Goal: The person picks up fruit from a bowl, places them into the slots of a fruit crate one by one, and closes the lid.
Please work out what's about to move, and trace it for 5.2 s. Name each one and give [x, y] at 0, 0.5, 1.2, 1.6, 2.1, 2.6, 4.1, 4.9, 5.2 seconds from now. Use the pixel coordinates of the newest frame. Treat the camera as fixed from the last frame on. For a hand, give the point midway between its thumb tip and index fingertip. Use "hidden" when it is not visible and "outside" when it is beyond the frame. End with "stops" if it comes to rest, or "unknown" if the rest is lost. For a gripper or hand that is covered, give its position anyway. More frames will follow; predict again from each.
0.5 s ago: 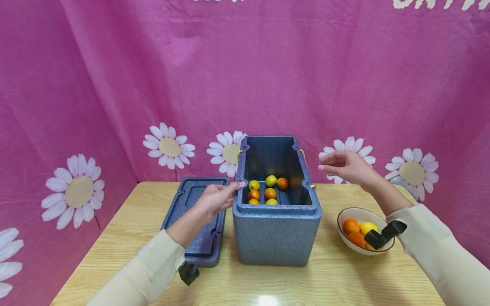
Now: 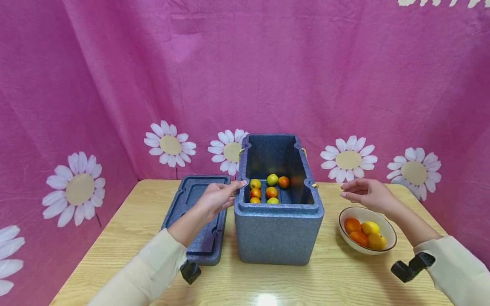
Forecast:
red-orange round fruit: [358, 238] [358, 238] [356, 237] [357, 238] [356, 235] [358, 230] [348, 212] [338, 196] [334, 195]
right hand: [339, 191] [352, 218] [353, 233] [356, 235] [351, 232] [353, 228] [344, 210] [335, 195] [331, 194]

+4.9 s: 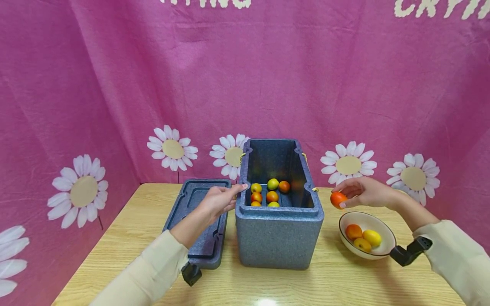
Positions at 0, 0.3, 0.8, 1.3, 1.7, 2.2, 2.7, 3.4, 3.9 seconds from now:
red-orange round fruit: [338, 200] [334, 199] [333, 195] [330, 182] [324, 169] [306, 153] [286, 149] [270, 156] [272, 173]
right hand: [335, 199] [331, 197] [330, 194] [328, 181] [321, 168] [304, 154] [285, 149] [270, 155] [274, 158]

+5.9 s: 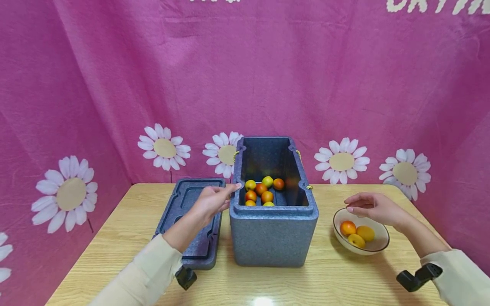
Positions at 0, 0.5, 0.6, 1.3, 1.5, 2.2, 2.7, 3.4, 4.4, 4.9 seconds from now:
yellow round fruit: [356, 241] [356, 241] [356, 241] [358, 232] [358, 228] [347, 208] [338, 194] [327, 176] [301, 155] [284, 146]
right hand: [344, 204] [350, 224] [350, 228] [348, 229] [348, 224] [338, 205] [330, 192] [320, 176] [298, 152] [282, 144]

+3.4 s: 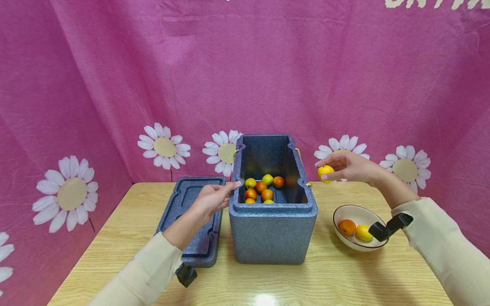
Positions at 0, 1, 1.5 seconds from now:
yellow round fruit: [326, 173] [301, 152] [283, 144]
right hand: [319, 173] [297, 150] [281, 142]

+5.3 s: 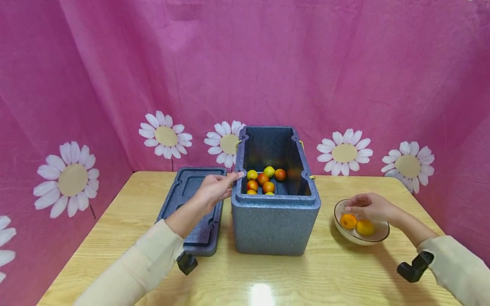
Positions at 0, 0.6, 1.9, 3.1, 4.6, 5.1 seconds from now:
orange round fruit: [348, 221] [347, 221] [348, 216] [339, 191] [307, 146] [288, 141]
right hand: [343, 207] [344, 218] [342, 215] [334, 191] [305, 147] [286, 141]

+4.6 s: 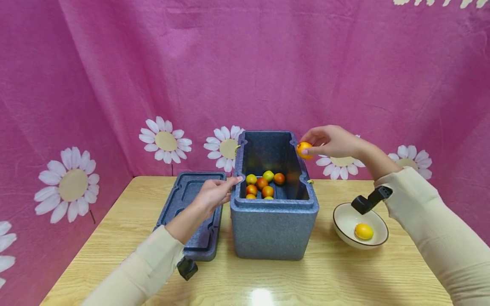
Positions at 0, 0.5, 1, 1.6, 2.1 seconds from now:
orange round fruit: [305, 150] [286, 146] [269, 141] [273, 178] [281, 192]
right hand: [303, 151] [285, 145] [269, 140] [273, 145] [271, 133]

